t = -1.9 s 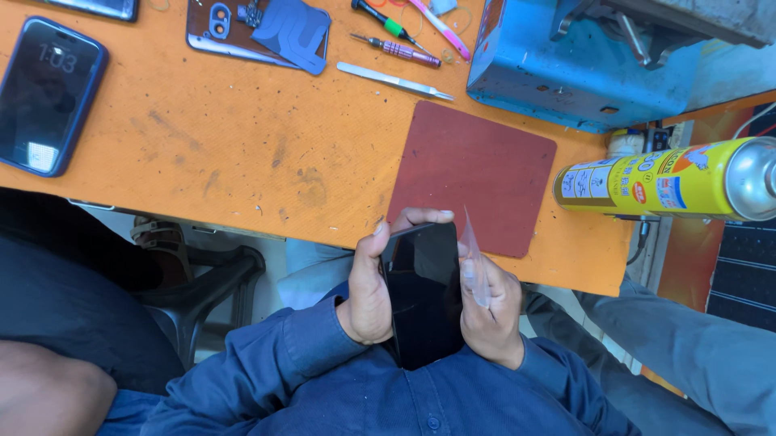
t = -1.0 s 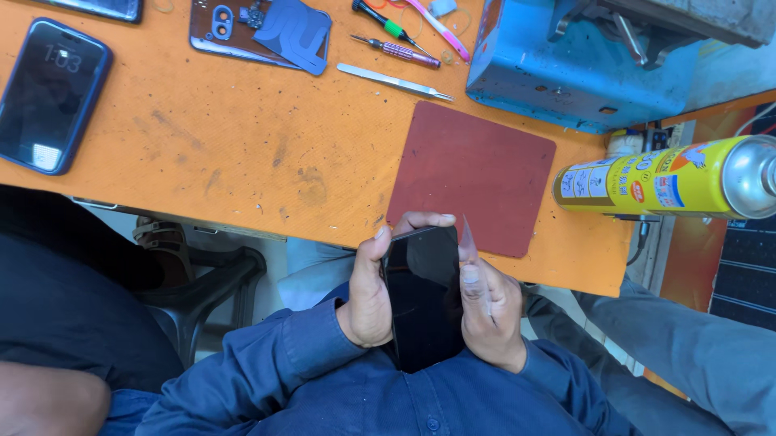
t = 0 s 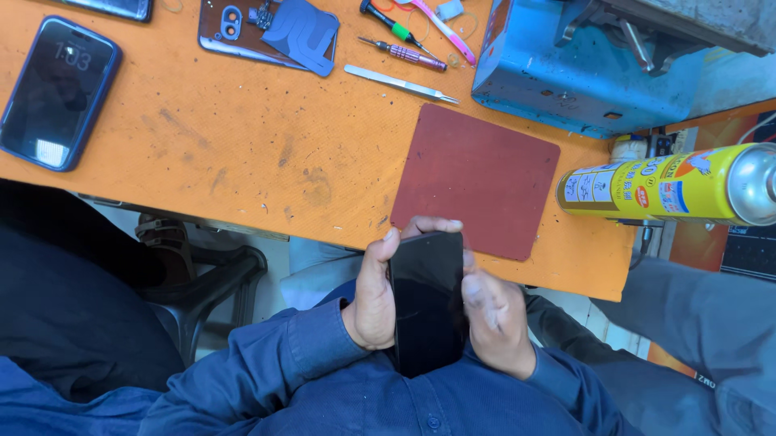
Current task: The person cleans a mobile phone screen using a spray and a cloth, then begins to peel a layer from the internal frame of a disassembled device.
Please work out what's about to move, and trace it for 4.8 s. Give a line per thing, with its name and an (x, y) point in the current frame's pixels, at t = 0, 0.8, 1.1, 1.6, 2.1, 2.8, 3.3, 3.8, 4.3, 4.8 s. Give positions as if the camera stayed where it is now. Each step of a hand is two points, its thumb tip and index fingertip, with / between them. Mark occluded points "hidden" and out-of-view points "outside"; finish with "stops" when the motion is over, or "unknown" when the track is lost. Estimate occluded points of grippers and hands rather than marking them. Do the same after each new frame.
black smartphone: (428, 303) (427, 296) (429, 301) (431, 297) (423, 284) (410, 273) (414, 278) (417, 281) (416, 284) (423, 289)
clear plastic sheet: (483, 285) (477, 261) (465, 270) (476, 255) (487, 215) (465, 193) (474, 196) (472, 201) (471, 213) (487, 221)
yellow spray can: (667, 185) (667, 185) (667, 185) (667, 185) (667, 185) (616, 263) (532, 302) (614, 292) (665, 183) (665, 183)
left hand: (390, 229)/(451, 229) (386, 227)/(446, 225) (392, 226)/(448, 226) (395, 222)/(453, 221) (368, 209)/(446, 205) (340, 205)/(431, 187) (347, 208)/(440, 191) (349, 211)/(438, 196) (359, 211)/(440, 203) (375, 211)/(449, 207)
right hand: (464, 286)/(456, 281) (469, 263)/(450, 255) (465, 276)/(451, 271) (468, 270)/(456, 256) (602, 268)/(695, 261) (584, 264)/(703, 231) (498, 325)/(537, 264) (582, 298)/(699, 275) (693, 219)/outside (477, 264)/(473, 273)

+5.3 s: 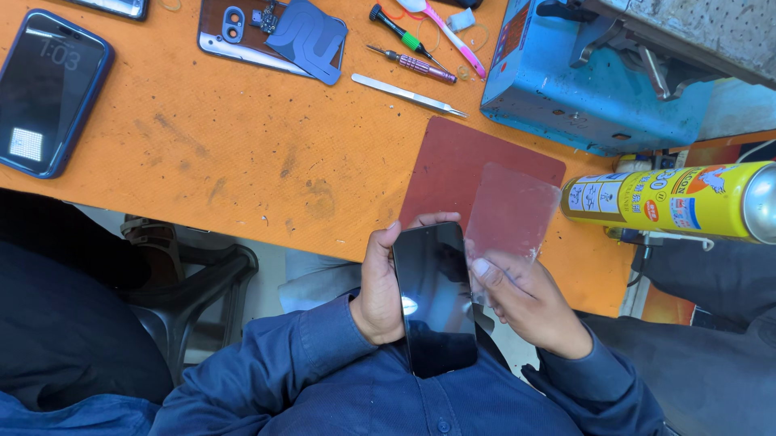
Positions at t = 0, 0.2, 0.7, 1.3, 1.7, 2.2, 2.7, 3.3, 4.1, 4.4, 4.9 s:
black smartphone: (434, 298) (436, 300) (437, 300) (440, 302) (444, 300) (444, 302) (449, 307) (448, 310) (453, 311) stops
clear plastic sheet: (508, 230) (508, 240) (500, 264) (514, 275) (497, 265) (526, 244) (513, 271) (495, 284) (488, 291) (487, 277) (493, 283)
left hand: (393, 221)/(455, 218) (396, 223)/(457, 220) (396, 221)/(449, 223) (402, 221)/(454, 227) (405, 222)/(458, 225) (406, 220)/(462, 226) (414, 228)/(465, 233) (413, 233)/(463, 238) (420, 233)/(467, 238) (420, 230)/(465, 236) (424, 237)/(473, 242)
right hand: (482, 265)/(479, 295) (479, 268)/(477, 293) (479, 282)/(471, 295) (482, 289)/(472, 299) (486, 269)/(477, 246) (500, 279)/(485, 290) (491, 282)/(480, 289) (485, 280)/(476, 292) (481, 284)/(481, 306) (488, 276)/(484, 301) (484, 278)/(478, 295)

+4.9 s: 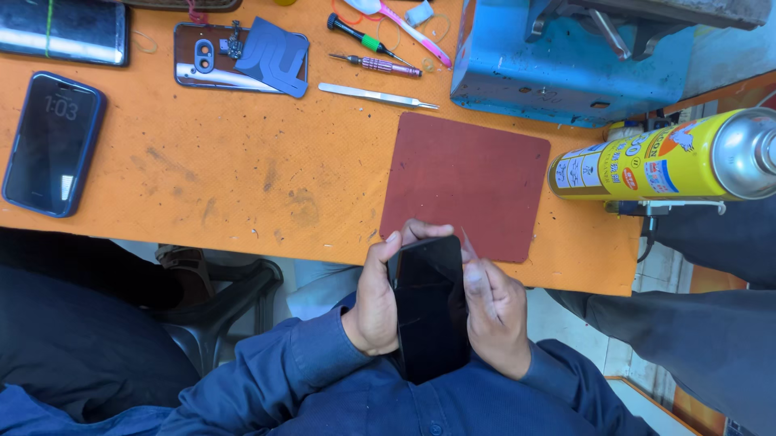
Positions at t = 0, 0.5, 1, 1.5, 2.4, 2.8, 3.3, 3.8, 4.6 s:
black smartphone: (430, 309) (429, 318) (425, 318) (426, 321) (425, 324) (425, 324) (428, 322) stops
clear plastic sheet: (478, 274) (473, 293) (459, 311) (456, 311) (442, 312) (452, 314) (477, 282) (482, 272) (478, 285)
right hand: (467, 270)/(465, 287) (466, 284)/(453, 296) (465, 291)/(454, 304) (463, 298)/(458, 309) (466, 290)/(453, 296) (465, 296)/(457, 303) (465, 284)/(457, 282) (474, 270)/(464, 266) (476, 278)/(466, 293)

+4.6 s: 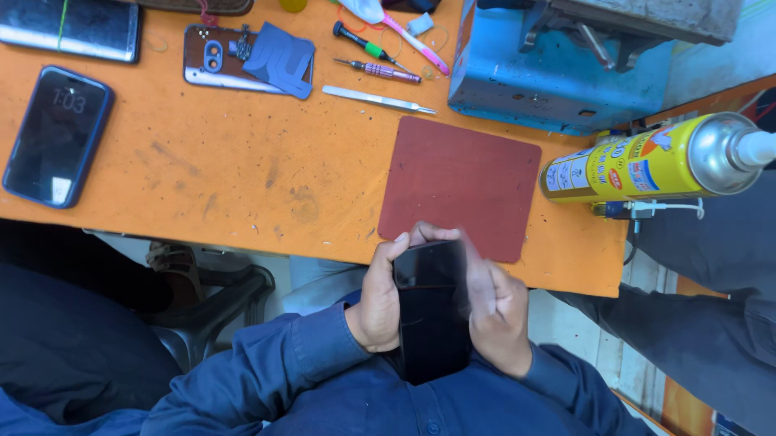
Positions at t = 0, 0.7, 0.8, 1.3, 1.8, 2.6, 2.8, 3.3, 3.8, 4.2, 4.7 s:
black smartphone: (432, 311) (425, 314) (428, 311) (424, 309) (425, 310) (426, 313) (424, 307) (425, 308) (427, 309) (417, 308) (416, 303)
clear plastic sheet: (475, 279) (438, 302) (448, 282) (476, 260) (485, 253) (456, 289) (476, 251) (478, 255) (475, 249) (468, 254) (492, 212)
left hand: (401, 233)/(449, 240) (394, 236)/(443, 243) (395, 235)/(443, 239) (387, 237)/(437, 237) (389, 240)/(439, 239) (396, 236)/(446, 239) (388, 238)/(437, 238) (389, 236)/(440, 235) (391, 235)/(444, 234) (375, 232)/(432, 232) (372, 232)/(429, 230)
right hand: (472, 271)/(464, 288) (462, 290)/(448, 296) (467, 269)/(456, 284) (470, 261)/(455, 277) (475, 258)/(456, 264) (464, 285)/(451, 285) (472, 256)/(462, 279) (471, 254)/(462, 272) (472, 254)/(454, 254) (460, 254)/(454, 272) (459, 274)/(461, 278)

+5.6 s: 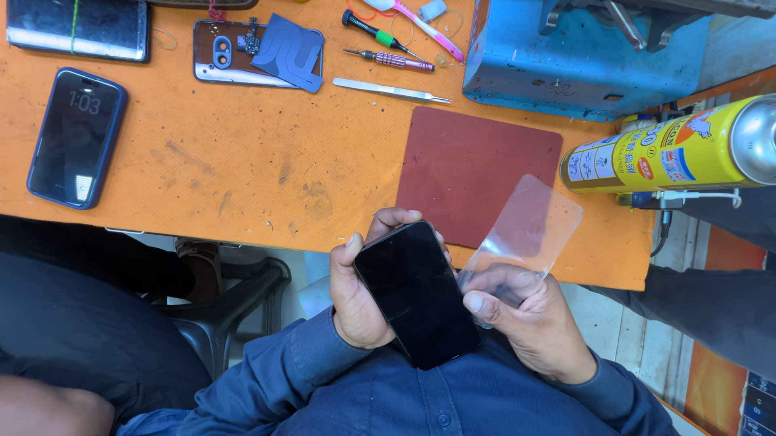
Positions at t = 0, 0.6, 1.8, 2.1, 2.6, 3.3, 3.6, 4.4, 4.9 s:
black smartphone: (417, 294) (427, 302) (419, 303) (418, 302) (420, 286) (485, 206) (477, 201) (465, 201) (465, 205)
clear plastic sheet: (519, 246) (546, 227) (522, 265) (509, 266) (513, 247) (506, 152) (515, 154) (560, 154) (562, 155)
left hand: (350, 236)/(412, 221) (372, 237)/(434, 228) (370, 224)/(408, 220) (374, 221)/(403, 221) (352, 223)/(394, 208) (446, 213)/(449, 191) (453, 223)/(461, 206) (457, 225)/(465, 212) (464, 219)/(466, 218)
right hand: (473, 300)/(468, 297) (479, 280)/(475, 272) (459, 330)/(455, 314) (457, 333)/(448, 313) (456, 315)/(455, 290) (503, 216)/(501, 204) (506, 213)/(509, 199) (522, 220)/(523, 207) (519, 218)/(518, 207)

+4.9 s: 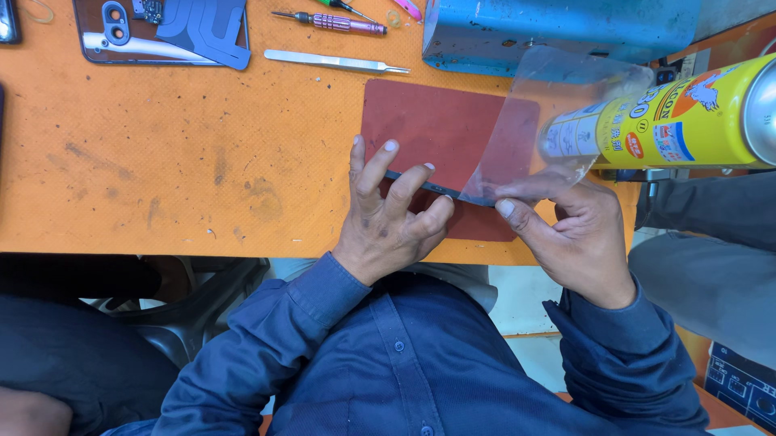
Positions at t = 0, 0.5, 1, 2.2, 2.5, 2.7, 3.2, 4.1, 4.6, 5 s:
clear plastic sheet: (553, 127) (540, 137) (691, 263) (483, 268) (486, 267) (484, 270) (491, 266) (513, 275) (494, 259) (483, 264)
left hand: (440, 205)/(441, 208) (443, 204)/(443, 211) (440, 206)/(441, 212) (442, 211)/(440, 207) (439, 209)/(437, 212) (439, 210)/(435, 215) (440, 213)/(434, 216) (437, 215)/(429, 220) (437, 215)/(426, 220) (440, 218)/(424, 224)
right hand: (502, 206)/(501, 193) (500, 207)/(499, 193) (563, 220)/(577, 213) (507, 242)/(520, 215) (507, 245)/(517, 221) (506, 245)/(515, 223) (509, 246)/(516, 223) (515, 253)/(526, 242) (507, 233)/(519, 226) (505, 229)/(512, 223)

